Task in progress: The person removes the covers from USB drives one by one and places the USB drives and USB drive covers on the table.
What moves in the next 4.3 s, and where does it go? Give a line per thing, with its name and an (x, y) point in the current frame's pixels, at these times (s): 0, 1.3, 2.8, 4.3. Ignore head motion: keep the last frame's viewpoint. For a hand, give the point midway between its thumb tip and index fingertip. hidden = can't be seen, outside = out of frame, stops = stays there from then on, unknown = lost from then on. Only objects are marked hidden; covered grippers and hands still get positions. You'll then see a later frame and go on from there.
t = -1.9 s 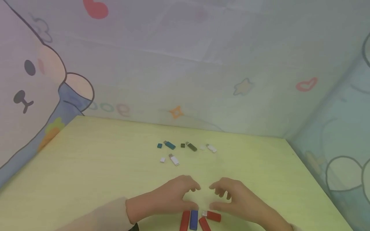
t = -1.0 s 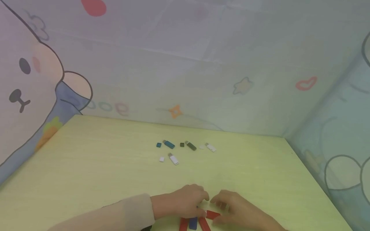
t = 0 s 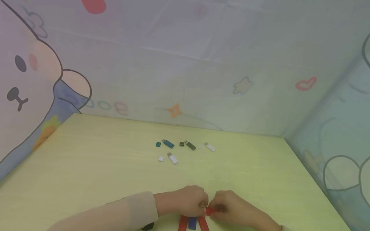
red USB drive: (212, 210) (205, 215) (202, 226) hidden
clear USB cap: (204, 210) (195, 213) (191, 225) hidden
left hand: (203, 205) (196, 211) (194, 221) unknown
right hand: (206, 208) (197, 214) (189, 225) unknown

